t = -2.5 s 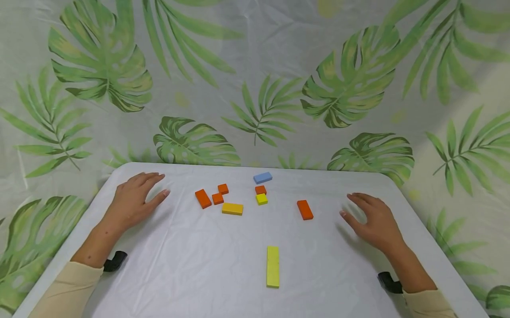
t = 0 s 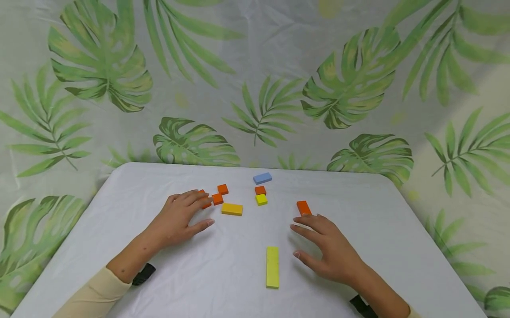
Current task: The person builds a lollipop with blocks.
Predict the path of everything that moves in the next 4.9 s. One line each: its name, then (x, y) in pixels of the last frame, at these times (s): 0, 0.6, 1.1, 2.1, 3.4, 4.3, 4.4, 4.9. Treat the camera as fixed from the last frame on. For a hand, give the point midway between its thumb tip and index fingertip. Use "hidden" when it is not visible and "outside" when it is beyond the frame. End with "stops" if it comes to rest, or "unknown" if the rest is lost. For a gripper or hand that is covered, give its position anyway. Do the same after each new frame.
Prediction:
long yellow block: (273, 268) (273, 268) (273, 267) (268, 258) (260, 243) stops
yellow-orange rectangular block: (232, 209) (232, 209) (233, 209) (233, 210) (234, 210) (246, 210) (248, 211) (254, 213)
left hand: (217, 210) (238, 221) (242, 223) (242, 224) (243, 224) (257, 219) (258, 219) (263, 223)
right hand: (295, 239) (284, 258) (280, 279) (274, 273) (267, 255) (267, 253) unknown

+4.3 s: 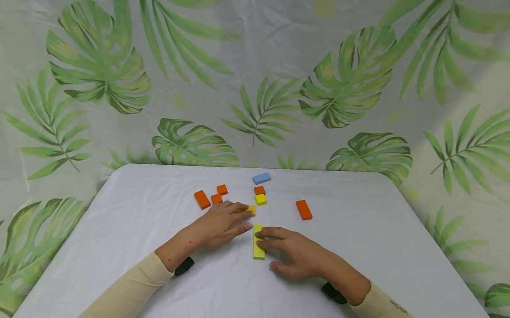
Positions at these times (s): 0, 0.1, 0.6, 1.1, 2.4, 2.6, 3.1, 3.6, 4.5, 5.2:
yellow-orange rectangular block: (245, 210) (247, 211) (253, 213) (257, 217) stops
left hand: (256, 219) (257, 219) (262, 222) (266, 226) (265, 233) (264, 234) (263, 237) stops

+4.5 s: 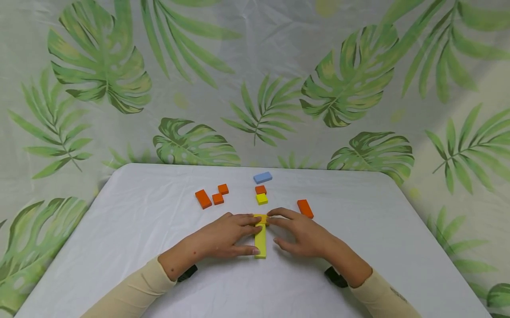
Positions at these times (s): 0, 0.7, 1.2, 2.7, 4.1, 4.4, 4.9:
small yellow square block: (261, 199) (261, 199) (261, 199) (263, 202) (263, 209) stops
right hand: (273, 230) (270, 210) (266, 207) (269, 207) (270, 216) stops

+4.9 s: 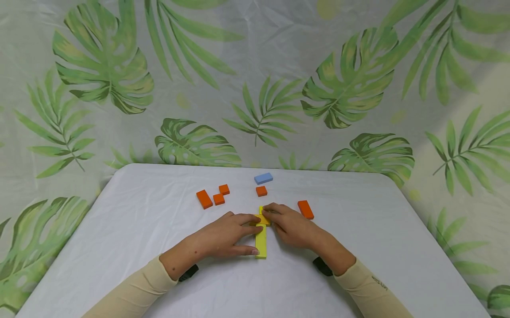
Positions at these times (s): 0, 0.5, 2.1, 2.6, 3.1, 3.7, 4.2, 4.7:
small red-orange square block: (219, 200) (219, 200) (219, 199) (224, 200) (229, 201) (237, 202) (244, 204) (250, 206)
left hand: (263, 239) (263, 238) (227, 209) (230, 211) (236, 212) (244, 213) (251, 214) (256, 217)

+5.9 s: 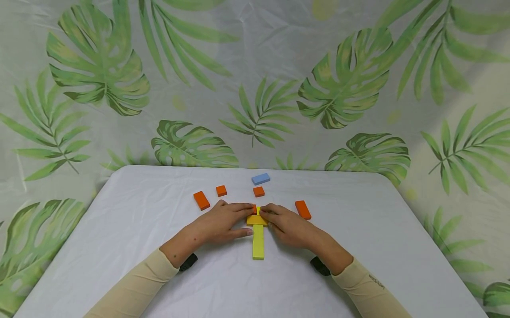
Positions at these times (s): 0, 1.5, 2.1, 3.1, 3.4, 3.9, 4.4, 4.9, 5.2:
small red-orange square block: (258, 192) (258, 192) (258, 192) (258, 191) (259, 193) (260, 196) (260, 199) stops

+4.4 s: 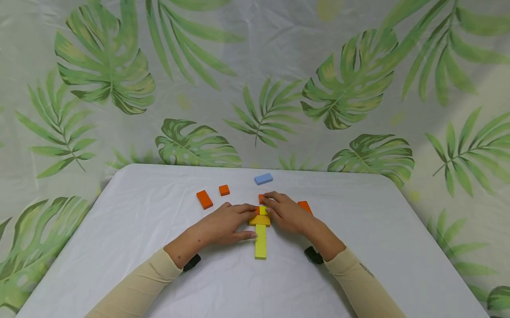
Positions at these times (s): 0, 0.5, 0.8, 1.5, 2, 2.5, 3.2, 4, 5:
small red-orange square block: (224, 190) (224, 190) (224, 190) (224, 190) (224, 190) (224, 190) (229, 192) (234, 194) (248, 200)
left hand: (260, 223) (260, 223) (260, 223) (260, 223) (255, 217) (240, 204) unknown

